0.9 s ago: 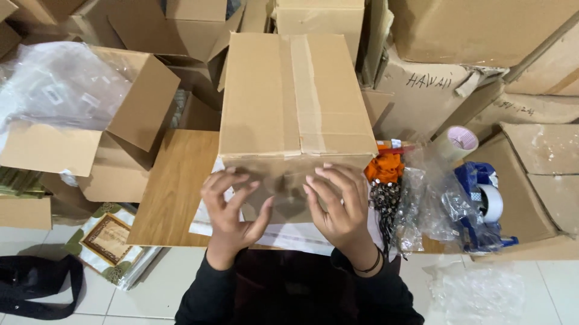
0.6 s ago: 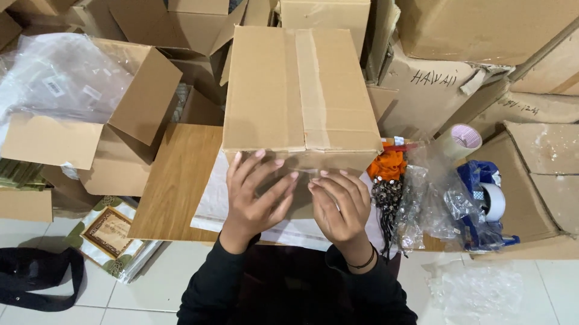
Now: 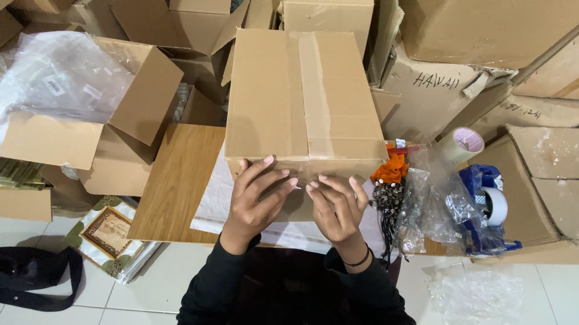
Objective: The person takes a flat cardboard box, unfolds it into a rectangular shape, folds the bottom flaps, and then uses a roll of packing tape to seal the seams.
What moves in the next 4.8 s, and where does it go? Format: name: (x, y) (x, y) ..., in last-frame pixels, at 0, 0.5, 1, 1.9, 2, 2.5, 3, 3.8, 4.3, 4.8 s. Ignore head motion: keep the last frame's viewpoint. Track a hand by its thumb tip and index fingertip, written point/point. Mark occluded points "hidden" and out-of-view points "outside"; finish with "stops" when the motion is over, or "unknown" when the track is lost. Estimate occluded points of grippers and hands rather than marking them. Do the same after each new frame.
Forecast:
left hand: (291, 182)/(295, 184) (291, 180)/(297, 182) (291, 179)/(297, 180) (292, 178)/(298, 180) (291, 179)/(298, 180) (291, 180)/(300, 179) (300, 181)/(303, 183) (292, 179)/(295, 186) (289, 194)/(287, 196) (304, 156)/(305, 147)
right hand: (311, 183)/(307, 189) (320, 178)/(307, 175) (319, 178)/(306, 166) (318, 179)/(306, 166) (319, 179)/(306, 167) (317, 179)/(305, 168) (318, 180)/(306, 169) (313, 177)/(306, 171) (316, 193)/(316, 183) (315, 157)/(325, 142)

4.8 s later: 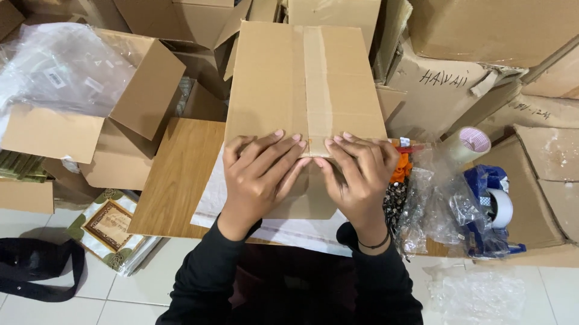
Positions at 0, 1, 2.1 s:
right hand: (317, 158)/(327, 141) (319, 158)/(326, 148) (315, 169)/(328, 147)

